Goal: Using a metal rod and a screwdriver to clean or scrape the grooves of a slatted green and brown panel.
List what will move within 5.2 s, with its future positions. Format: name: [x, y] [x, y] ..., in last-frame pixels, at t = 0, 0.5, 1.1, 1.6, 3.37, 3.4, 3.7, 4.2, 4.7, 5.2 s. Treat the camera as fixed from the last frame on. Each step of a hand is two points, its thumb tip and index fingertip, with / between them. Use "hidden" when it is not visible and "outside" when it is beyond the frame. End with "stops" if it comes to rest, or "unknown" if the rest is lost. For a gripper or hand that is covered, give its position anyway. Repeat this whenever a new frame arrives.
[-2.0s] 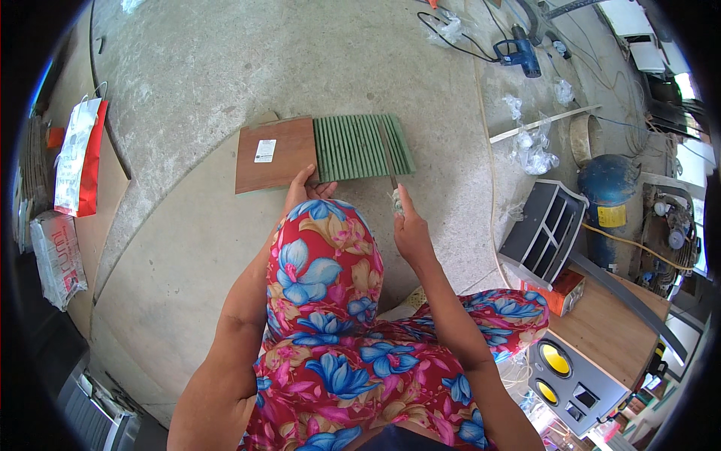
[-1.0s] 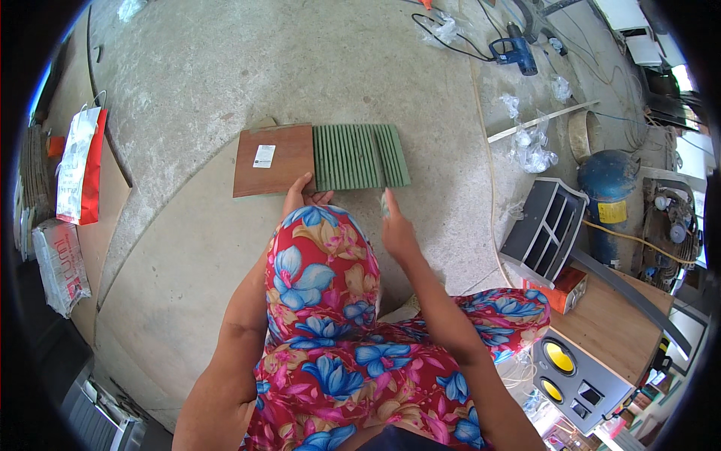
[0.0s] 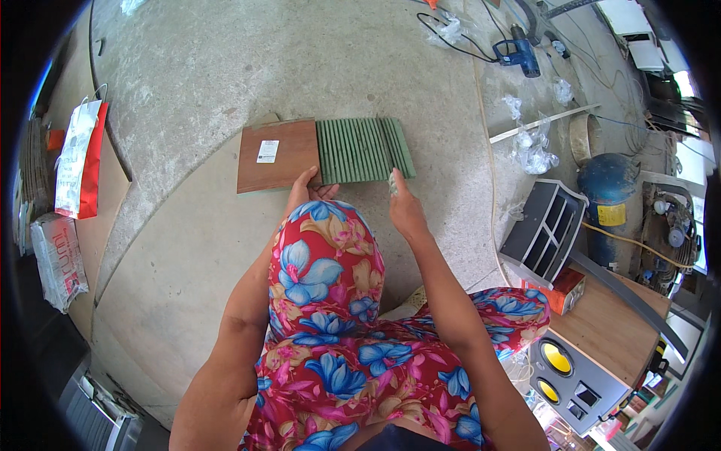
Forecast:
metal rod tool with wrapped handle: [390, 157] [389, 166] [397, 184] [392, 168] [394, 162] [393, 163] [403, 200] [399, 190] [395, 177] [401, 194]
right hand: [394, 197]/[398, 172] [395, 212]/[399, 185] [407, 228]/[410, 200] [399, 212]/[401, 185] [397, 211]/[401, 183] [396, 206]/[401, 178] [410, 250]/[415, 221] [409, 236]/[414, 208] [402, 222]/[405, 197] [409, 240]/[413, 212]

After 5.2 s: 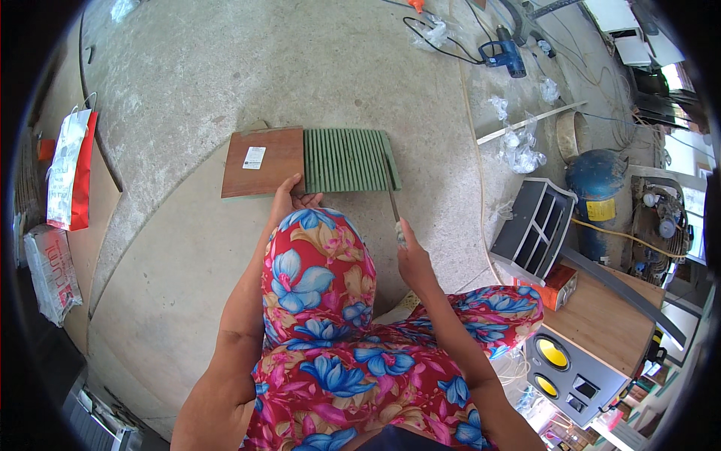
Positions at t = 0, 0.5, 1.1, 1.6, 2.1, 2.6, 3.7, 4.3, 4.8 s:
slatted green and brown panel: [311, 160] [309, 165] [324, 164] [326, 166] [327, 168] [321, 171] [494, 181] [527, 209] [524, 207]
metal rod tool with wrapped handle: [393, 201] [392, 177] [396, 171] [397, 172] [397, 181] [389, 193] [531, 271] [540, 287] [535, 286]
left hand: [298, 175]/[305, 177] [297, 178]/[306, 180] [311, 175]/[314, 177] [311, 178]/[317, 179] [313, 179]/[317, 181] [305, 184]/[312, 183] [464, 171]/[467, 173] [521, 200]/[516, 201] [516, 199]/[510, 200]
right hand: [402, 246]/[406, 218] [401, 220]/[404, 194] [401, 203]/[404, 181] [402, 208]/[405, 186] [402, 217]/[406, 195] [393, 224]/[398, 202] [507, 289]/[526, 282] [517, 301]/[532, 296] [510, 300]/[529, 295]

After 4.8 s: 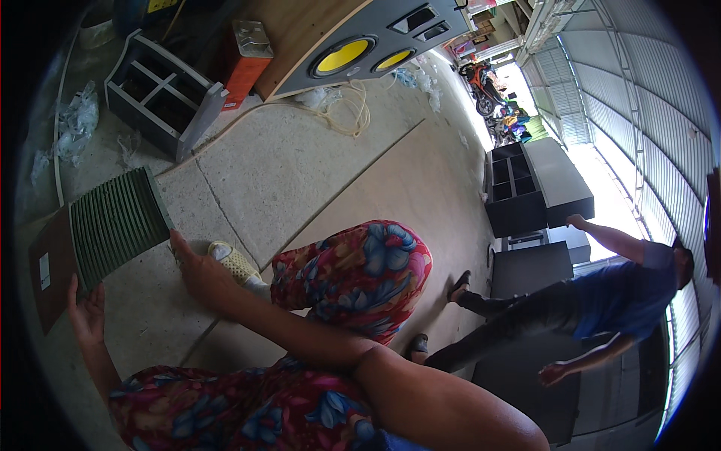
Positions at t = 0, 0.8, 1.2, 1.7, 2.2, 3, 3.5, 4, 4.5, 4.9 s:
slatted green and brown panel: [81, 242] hidden [47, 330] [87, 347] [90, 356] [96, 363] [96, 364] [100, 371] [103, 369] [103, 362]
metal rod tool with wrapped handle: [166, 215] [90, 233] [88, 282] [117, 295] [113, 305] [129, 333] [118, 317] [110, 371] [115, 383] [113, 376]
right hand: [188, 274]/[180, 228] [132, 300]/[116, 244] [122, 324]/[106, 285] [144, 320]/[129, 293] [143, 330]/[126, 304] [175, 362]/[152, 338] [150, 337]/[134, 316] [149, 391]/[123, 370] [149, 401]/[126, 380] [146, 397]/[126, 374]

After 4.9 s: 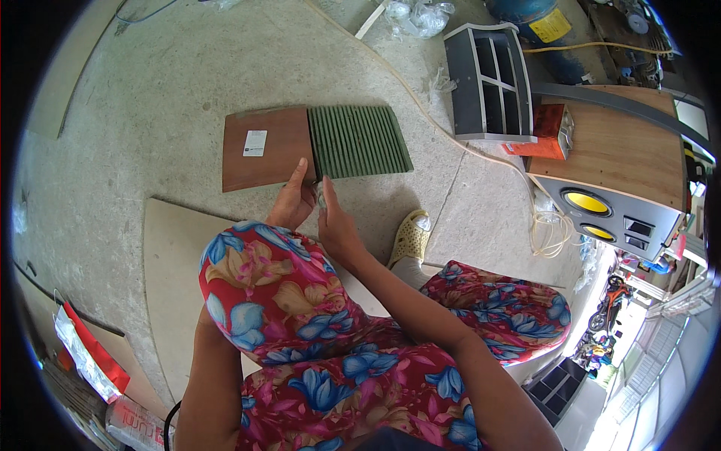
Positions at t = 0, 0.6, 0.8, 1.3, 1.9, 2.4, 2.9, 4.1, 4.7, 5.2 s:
slatted green and brown panel: [318, 142] [325, 144] [317, 147] [317, 143] [318, 143] [356, 130] [360, 133] [342, 139] [318, 149] [314, 151]
metal rod tool with wrapped handle: [315, 161] [323, 161] [323, 203] [335, 186] [332, 186] [364, 157] [372, 166] [344, 159] [328, 189] [339, 180]
left hand: [303, 161]/[309, 161] [309, 160]/[320, 157] [301, 162]/[316, 163] [291, 163]/[312, 166] [297, 166]/[313, 168] [325, 152]/[337, 156] [330, 157]/[343, 161] [299, 169]/[315, 170] [282, 175]/[297, 174] [280, 175]/[296, 174]
right hand: [321, 212]/[330, 179] [329, 207]/[336, 170] [341, 266]/[341, 232] [343, 241]/[348, 206] [343, 233]/[348, 196] [375, 228]/[385, 184] [382, 233]/[391, 190] [353, 214]/[360, 170] [345, 246]/[346, 209] [353, 236]/[358, 196]

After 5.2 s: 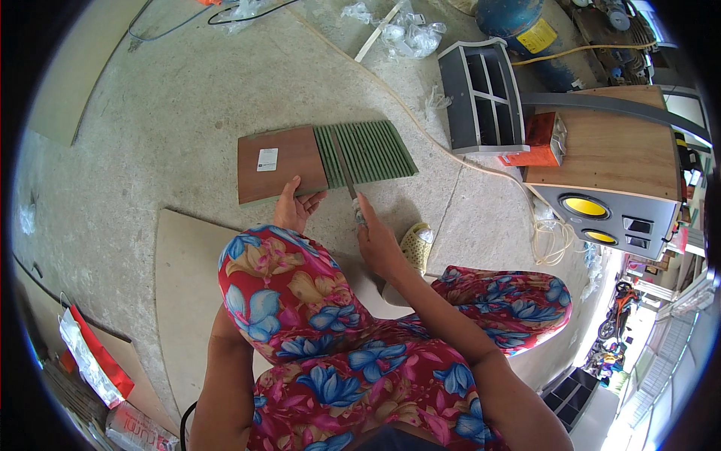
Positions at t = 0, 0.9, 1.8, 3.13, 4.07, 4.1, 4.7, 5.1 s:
metal rod tool with wrapped handle: [348, 178] [340, 187] [368, 173] [364, 164] [356, 189] [353, 188] [338, 177] [344, 200]
right hand: [361, 227]/[365, 192] [352, 232]/[353, 201] [381, 214]/[382, 186] [377, 203]/[376, 179] [373, 239]/[372, 208] [368, 236]/[368, 205] [348, 219]/[350, 192] [360, 246]/[360, 217]

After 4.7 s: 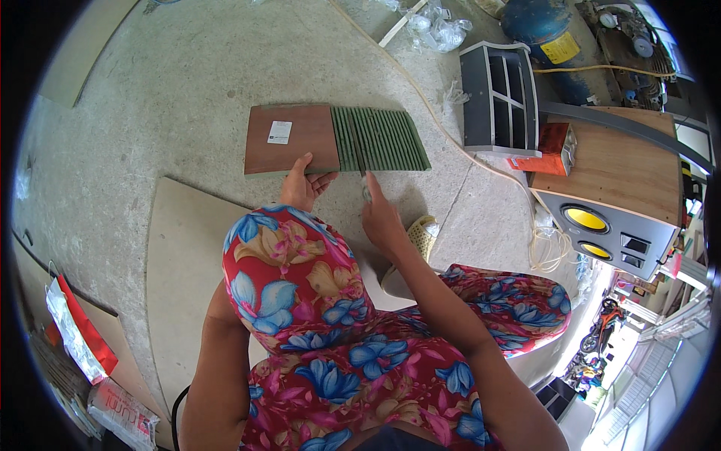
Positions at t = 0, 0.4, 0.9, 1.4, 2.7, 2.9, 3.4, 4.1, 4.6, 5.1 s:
slatted green and brown panel: [339, 139] [340, 141] [337, 142] [336, 142] [349, 122] [349, 127] [351, 127] [357, 126] [374, 111] [371, 111]
metal rod tool with wrapped handle: [362, 159] [367, 184] [369, 169] [364, 174] [355, 162] [350, 146] [353, 138] [383, 108] [405, 73] [409, 72]
left hand: [307, 154]/[321, 157] [309, 157]/[322, 160] [307, 157]/[321, 160] [306, 159]/[320, 162] [313, 145]/[330, 147] [317, 148]/[331, 150] [323, 149]/[336, 151] [315, 115]/[332, 130] [315, 90]/[303, 71] [307, 108]/[300, 91]
right hand: [368, 205]/[372, 176] [379, 235]/[382, 204] [381, 211]/[384, 182] [373, 218]/[377, 185] [363, 211]/[370, 174] [357, 195]/[363, 162] [361, 182]/[365, 150] [389, 166]/[404, 140] [399, 119]/[412, 115] [407, 116]/[415, 111]

